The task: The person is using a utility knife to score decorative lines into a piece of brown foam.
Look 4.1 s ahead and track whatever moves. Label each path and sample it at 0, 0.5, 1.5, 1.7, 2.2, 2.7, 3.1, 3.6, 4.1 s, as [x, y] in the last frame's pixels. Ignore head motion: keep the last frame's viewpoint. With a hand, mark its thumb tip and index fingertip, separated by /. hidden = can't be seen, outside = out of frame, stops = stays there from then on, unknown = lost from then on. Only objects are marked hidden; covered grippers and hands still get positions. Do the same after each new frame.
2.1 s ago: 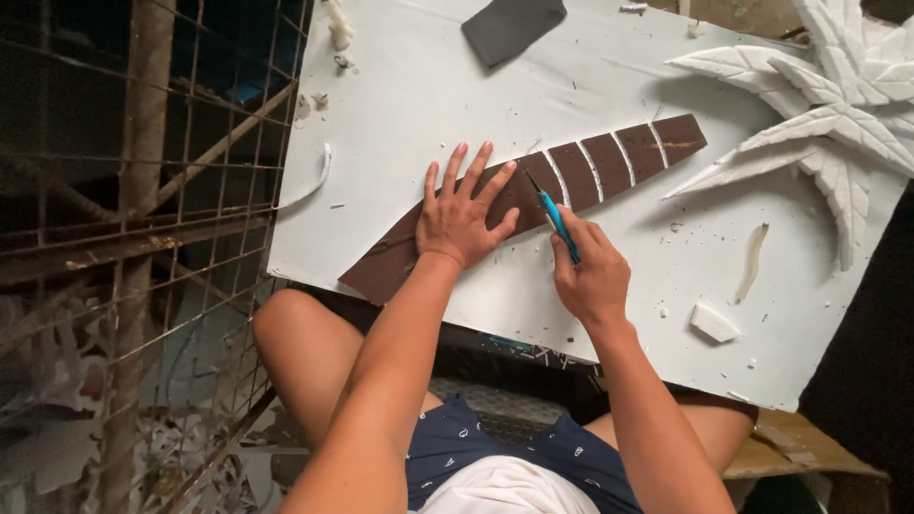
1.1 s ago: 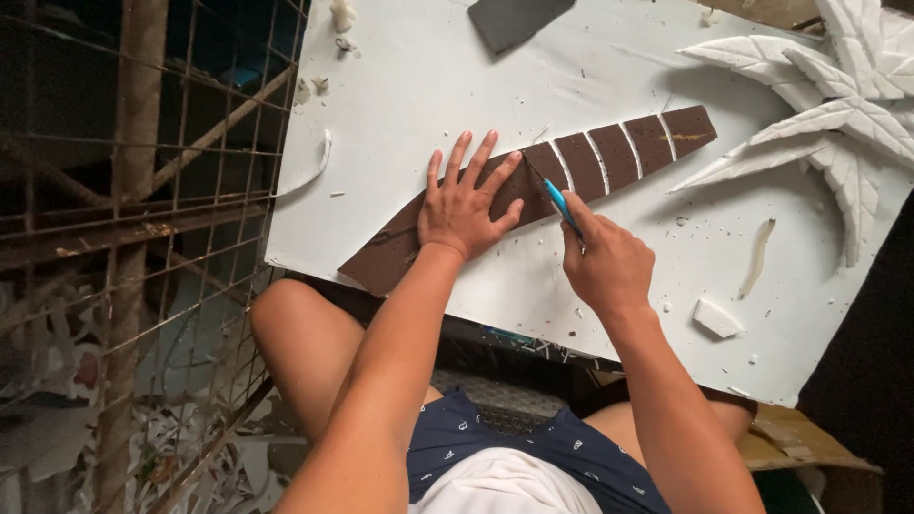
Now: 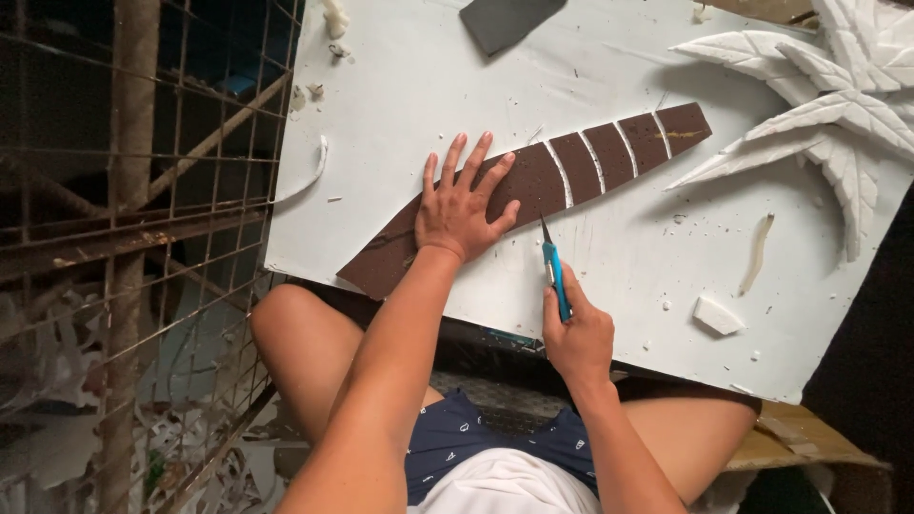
blue utility knife: [553, 266] [565, 268] [546, 207] [544, 206] [544, 205] [546, 215] [551, 221] [552, 229] [551, 240]
right hand: [548, 293]/[557, 262] [561, 290]/[565, 261] [556, 225]/[548, 198] [556, 224]/[547, 197] [555, 230]/[547, 200] [555, 239]/[550, 209] [561, 246]/[557, 219] [560, 258]/[557, 231] [554, 269]/[555, 237]

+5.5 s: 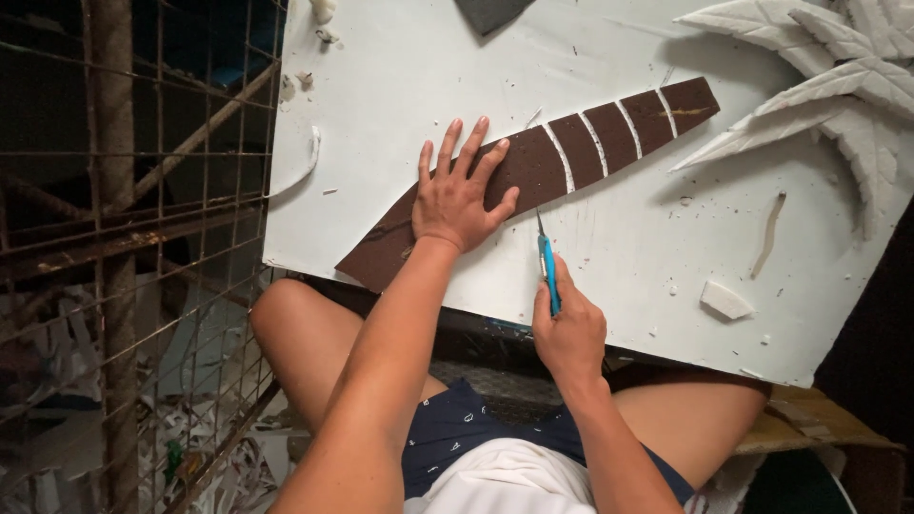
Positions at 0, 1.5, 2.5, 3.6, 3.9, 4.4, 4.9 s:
blue utility knife: [547, 260] [558, 181] [566, 179] [577, 207] [576, 215] [573, 228] [573, 237]
right hand: [545, 289]/[554, 258] [573, 203]/[566, 167] [585, 197]/[573, 169] [591, 227]/[584, 197] [591, 236]/[585, 207] [585, 250]/[580, 218] [585, 260]/[582, 229]

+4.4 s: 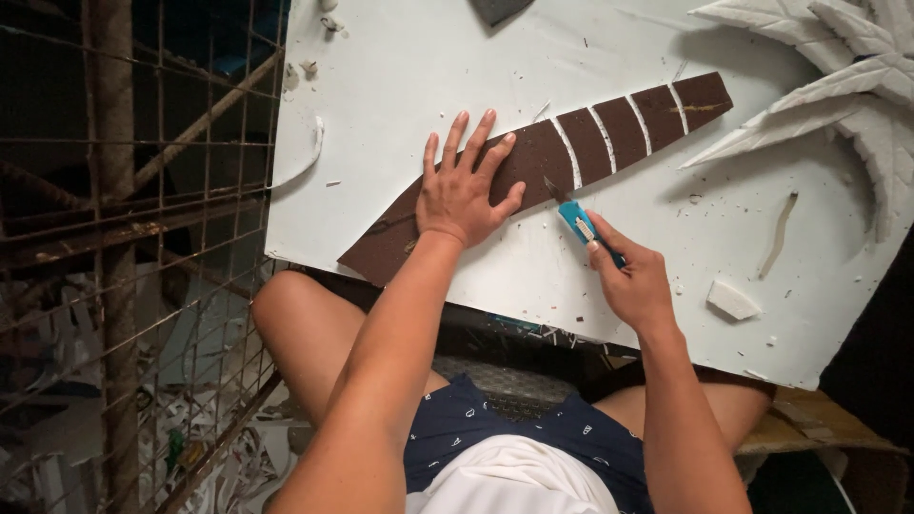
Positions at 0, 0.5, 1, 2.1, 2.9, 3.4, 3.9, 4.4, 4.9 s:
blue utility knife: [580, 226] [579, 234] [582, 242] [577, 211] [540, 188] [538, 188] [539, 194] [542, 202] [547, 212]
right hand: [591, 247]/[588, 215] [591, 258]/[589, 227] [596, 265]/[593, 235] [583, 236]/[583, 201] [547, 222]/[542, 183] [541, 224]/[540, 183] [542, 228]/[542, 188] [542, 236]/[544, 197] [546, 244]/[549, 206]

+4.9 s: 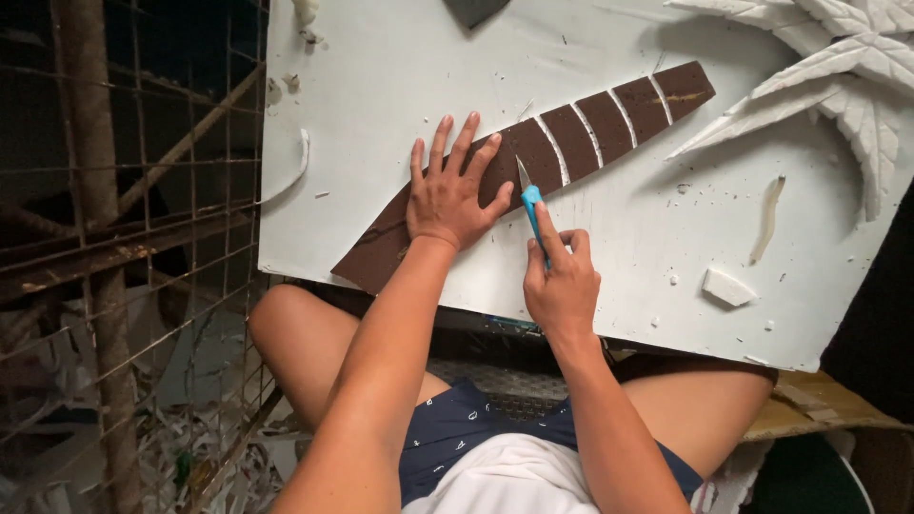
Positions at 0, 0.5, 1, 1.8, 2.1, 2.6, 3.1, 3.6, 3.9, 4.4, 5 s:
blue utility knife: [534, 210] [528, 213] [525, 227] [526, 245] [525, 250] [572, 213] [552, 174] [551, 172] [552, 171] [561, 184] [564, 237]
right hand: [535, 242]/[536, 204] [529, 253]/[534, 211] [520, 263]/[530, 222] [513, 275]/[530, 238] [513, 282]/[530, 245] [579, 238]/[578, 218] [567, 188]/[558, 160] [567, 186]/[556, 158] [573, 184]/[559, 160] [583, 197]/[570, 175] [579, 255]/[576, 228]

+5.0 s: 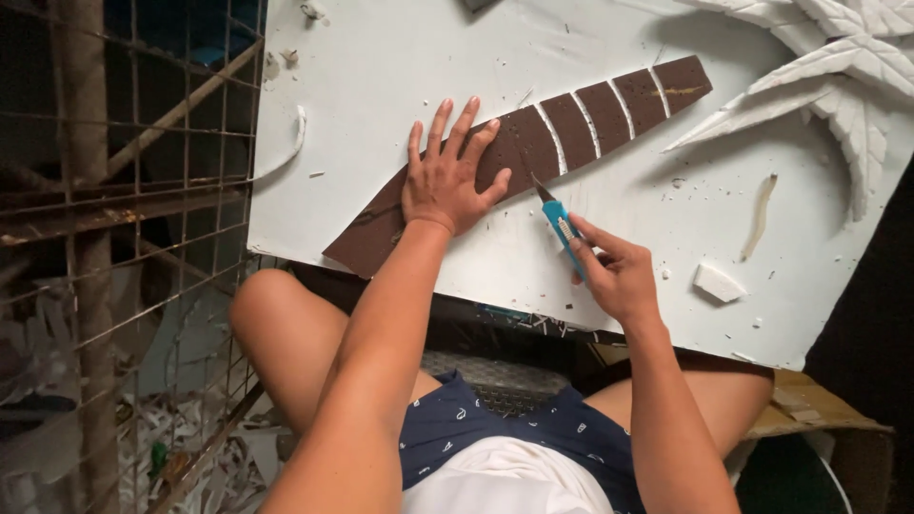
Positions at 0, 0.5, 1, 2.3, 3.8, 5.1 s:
blue utility knife: [561, 226] [562, 229] [596, 207] [548, 173] [524, 176] [572, 149]
left hand: [507, 172]/[496, 125] [506, 170]/[498, 124] [506, 173]/[494, 124] [506, 172]/[494, 122] [505, 174]/[497, 120] [535, 179]/[499, 103]
right hand: [576, 244]/[573, 217] [573, 245]/[575, 222] [607, 223]/[608, 190] [567, 191]/[557, 162] [525, 220]/[521, 184] [569, 187]/[584, 151]

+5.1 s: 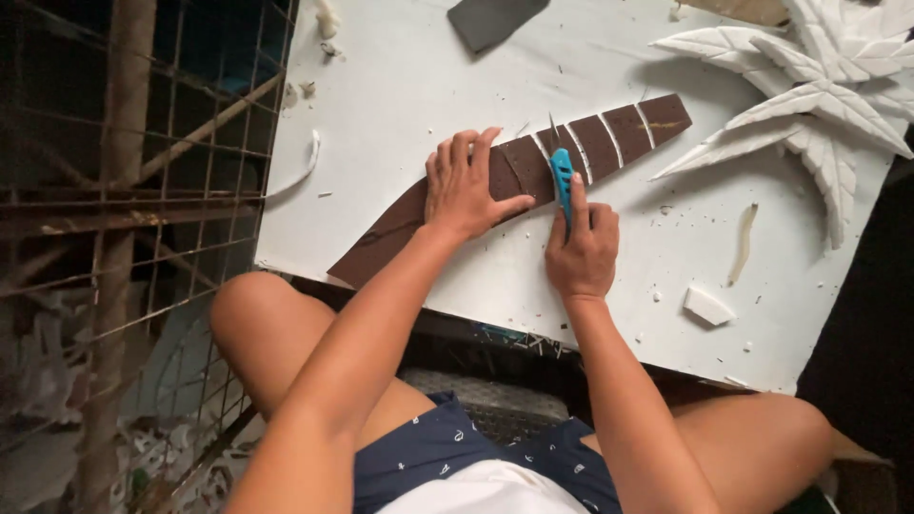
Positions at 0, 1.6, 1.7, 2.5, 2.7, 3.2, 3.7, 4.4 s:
blue utility knife: [564, 176] [568, 177] [570, 175] [554, 192] [572, 193] [541, 247] [551, 244] [516, 239]
long brown foam piece: [510, 176] [510, 176] [510, 176] [508, 204] [506, 205] [504, 210] [504, 220] [502, 219]
right hand: [562, 211]/[575, 177] [567, 217]/[581, 180] [568, 217]/[581, 180] [559, 229]/[567, 193] [579, 233]/[587, 198] [545, 269]/[546, 242] [555, 270]/[559, 241] [528, 273]/[522, 240]

